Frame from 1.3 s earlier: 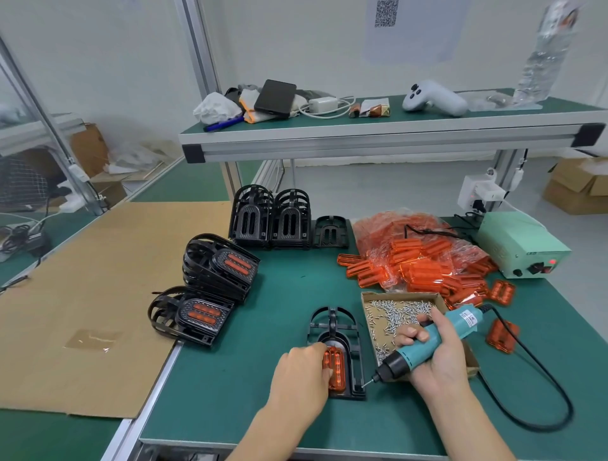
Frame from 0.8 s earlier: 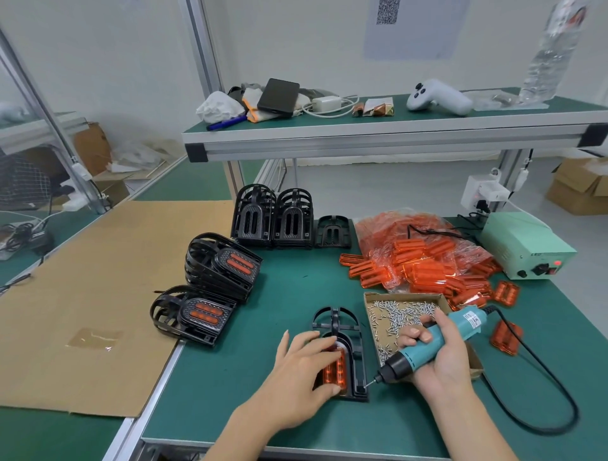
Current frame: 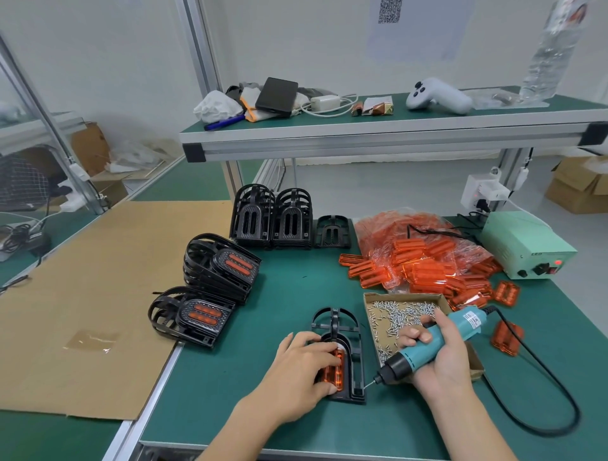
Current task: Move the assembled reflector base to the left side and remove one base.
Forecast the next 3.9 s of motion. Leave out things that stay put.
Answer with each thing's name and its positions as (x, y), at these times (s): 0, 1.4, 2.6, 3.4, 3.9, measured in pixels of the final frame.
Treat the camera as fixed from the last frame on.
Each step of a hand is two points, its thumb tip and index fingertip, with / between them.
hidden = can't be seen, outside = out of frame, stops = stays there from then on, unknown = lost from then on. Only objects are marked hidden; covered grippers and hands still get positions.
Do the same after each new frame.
teal electric screwdriver: (429, 345) (431, 346) (430, 346) (440, 338) (437, 335)
left hand: (337, 385)/(342, 353) (391, 321)/(397, 318) (387, 311)/(386, 317) (352, 350)/(360, 365) (343, 352)/(353, 368)
right hand: (428, 308)/(425, 322) (430, 307)/(425, 321) (430, 308)/(425, 321) (445, 302)/(437, 314) (438, 302)/(431, 314)

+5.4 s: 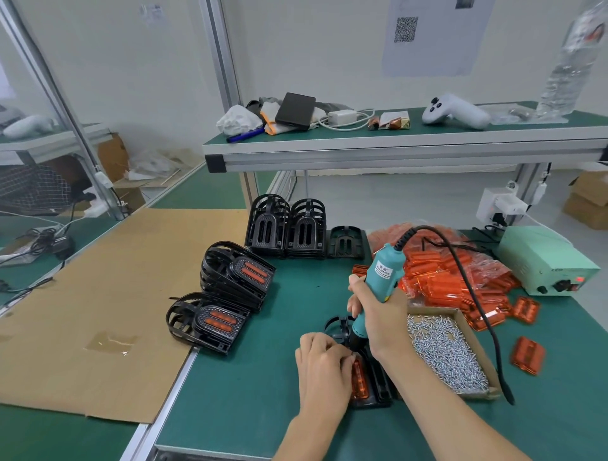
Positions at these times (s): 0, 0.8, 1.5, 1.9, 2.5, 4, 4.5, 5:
teal electric screwdriver: (374, 293) (362, 290) (351, 297) (363, 301) (463, 339) (463, 342) (450, 330) (442, 323)
small silver screw: hidden hidden hidden hidden hidden (377, 356) (372, 363) (366, 364)
left hand: (354, 358)/(352, 358) (355, 358)/(351, 356) (353, 377)/(349, 365) (353, 365)/(348, 357) (348, 352)/(348, 348) (380, 361)/(377, 359) (369, 360)/(368, 377) (360, 356)/(366, 379)
right hand: (351, 277)/(355, 293) (339, 279)/(346, 299) (324, 293)/(334, 311) (333, 297)/(340, 307) (459, 305)/(453, 315) (466, 306)/(458, 319) (453, 294)/(445, 306) (440, 288)/(433, 302)

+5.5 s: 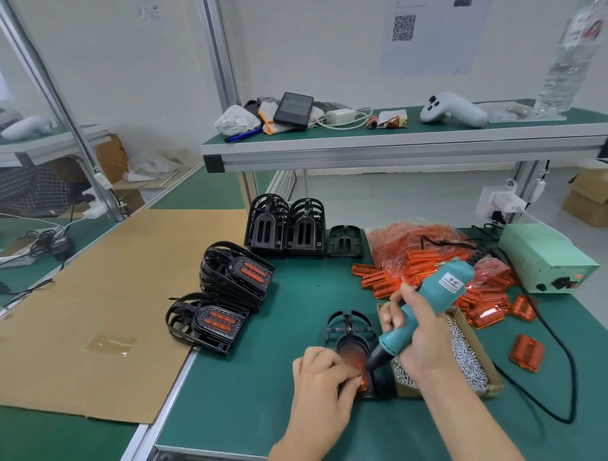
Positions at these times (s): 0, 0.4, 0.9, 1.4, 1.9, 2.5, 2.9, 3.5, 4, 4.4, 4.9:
teal electric screwdriver: (421, 309) (385, 308) (375, 311) (363, 313) (356, 318) (400, 292) (462, 346) (464, 359) stops
black plastic base: (355, 354) (355, 355) (356, 355) (355, 357) (358, 360) (357, 356) (356, 356) (331, 344) (292, 349) (279, 344) (197, 318)
orange reflector: (356, 369) (354, 370) (353, 369) (353, 371) (354, 374) (356, 370) (355, 368) (327, 361) (293, 358) (282, 353) (207, 317)
left hand: (361, 379)/(362, 377) (362, 388)/(358, 382) (363, 387)/(359, 381) (364, 393)/(358, 382) (365, 397)/(360, 387) (364, 392)/(359, 381) (382, 395)/(366, 389) (350, 367)/(333, 357) (273, 344)/(269, 347) (254, 366)/(252, 368) (195, 346)/(174, 340)
right hand: (395, 288)/(396, 298) (355, 299)/(360, 311) (346, 300)/(352, 315) (333, 307)/(351, 334) (326, 316)/(336, 332) (376, 279)/(372, 287) (470, 310)/(460, 319) (475, 324)/(465, 331) (465, 319)/(456, 329) (460, 315)/(448, 324) (458, 313)/(447, 323)

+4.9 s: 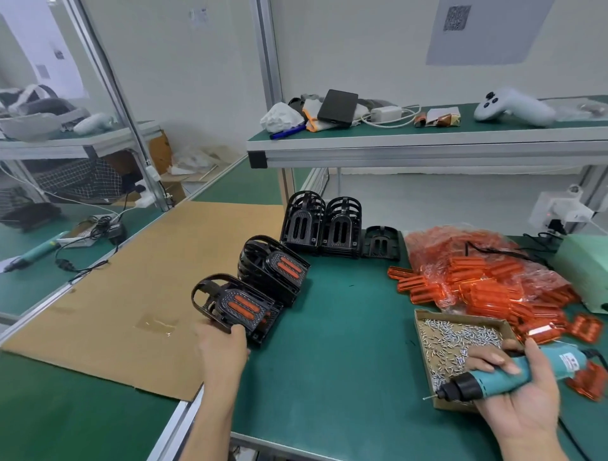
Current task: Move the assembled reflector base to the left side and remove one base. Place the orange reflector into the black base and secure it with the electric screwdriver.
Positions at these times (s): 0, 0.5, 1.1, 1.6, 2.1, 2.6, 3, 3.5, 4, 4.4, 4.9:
orange reflector: (244, 307) (255, 310) stops
black plastic base: (380, 242) (380, 242) (380, 242) (380, 242) hidden hidden hidden (376, 351) (390, 380) (398, 382) (398, 382)
left hand: (233, 333)/(214, 326) (248, 335)/(225, 324) (252, 332)/(217, 323) (352, 265)/(348, 256) unknown
right hand: (507, 327)/(495, 337) (509, 329)/(497, 338) (513, 332)/(503, 341) (514, 338)/(504, 347) unknown

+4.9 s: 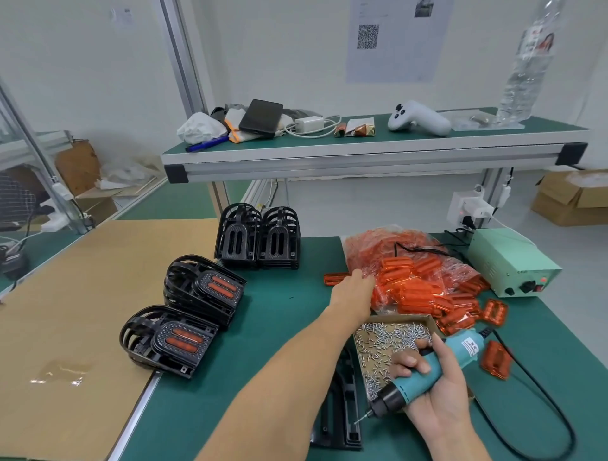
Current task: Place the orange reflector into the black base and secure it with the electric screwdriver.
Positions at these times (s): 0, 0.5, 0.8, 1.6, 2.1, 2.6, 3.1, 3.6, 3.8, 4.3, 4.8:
orange reflector: (354, 297) (344, 297) (319, 381) (325, 409) (325, 412) (325, 408) (326, 404) (334, 424) stops
left hand: (361, 303)/(368, 284) (336, 290)/(344, 284) (323, 365)/(322, 361) (331, 383)/(329, 379) (331, 398)/(329, 378) (332, 427)/(328, 377) (337, 423)/(325, 372) (370, 350)/(370, 343) (362, 354)/(366, 350) (370, 347)/(371, 353) (373, 361)/(388, 350)

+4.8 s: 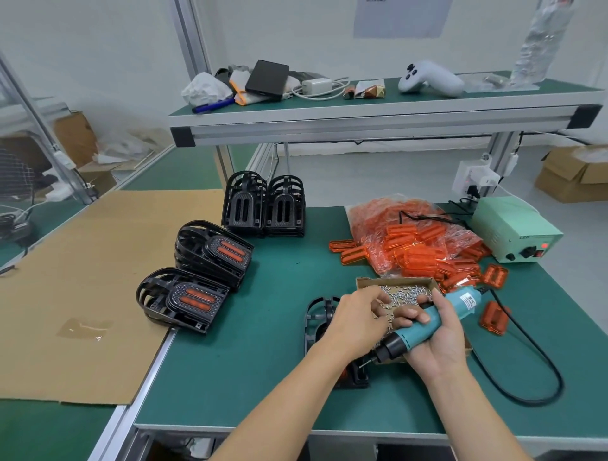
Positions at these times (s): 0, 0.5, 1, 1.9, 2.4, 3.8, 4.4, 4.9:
teal electric screwdriver: (427, 324) (434, 322) (430, 317) (370, 271) (356, 270) (336, 271) (332, 276) (370, 266)
orange reflector: (343, 374) hidden hidden (337, 360) (337, 359) (334, 355) stops
left hand: (379, 317)/(393, 307) (357, 344)/(354, 357) (348, 335)/(349, 353) (338, 342)/(335, 336) (337, 340)/(334, 336) (343, 368)/(332, 358) (345, 379)/(330, 360) (344, 375)/(330, 359)
right hand: (428, 289)/(422, 301) (445, 288)/(436, 299) (440, 282)/(429, 294) (342, 257)/(346, 268) (331, 257)/(336, 271) (310, 265)/(319, 285) (303, 273)/(311, 284) (342, 251)/(346, 261)

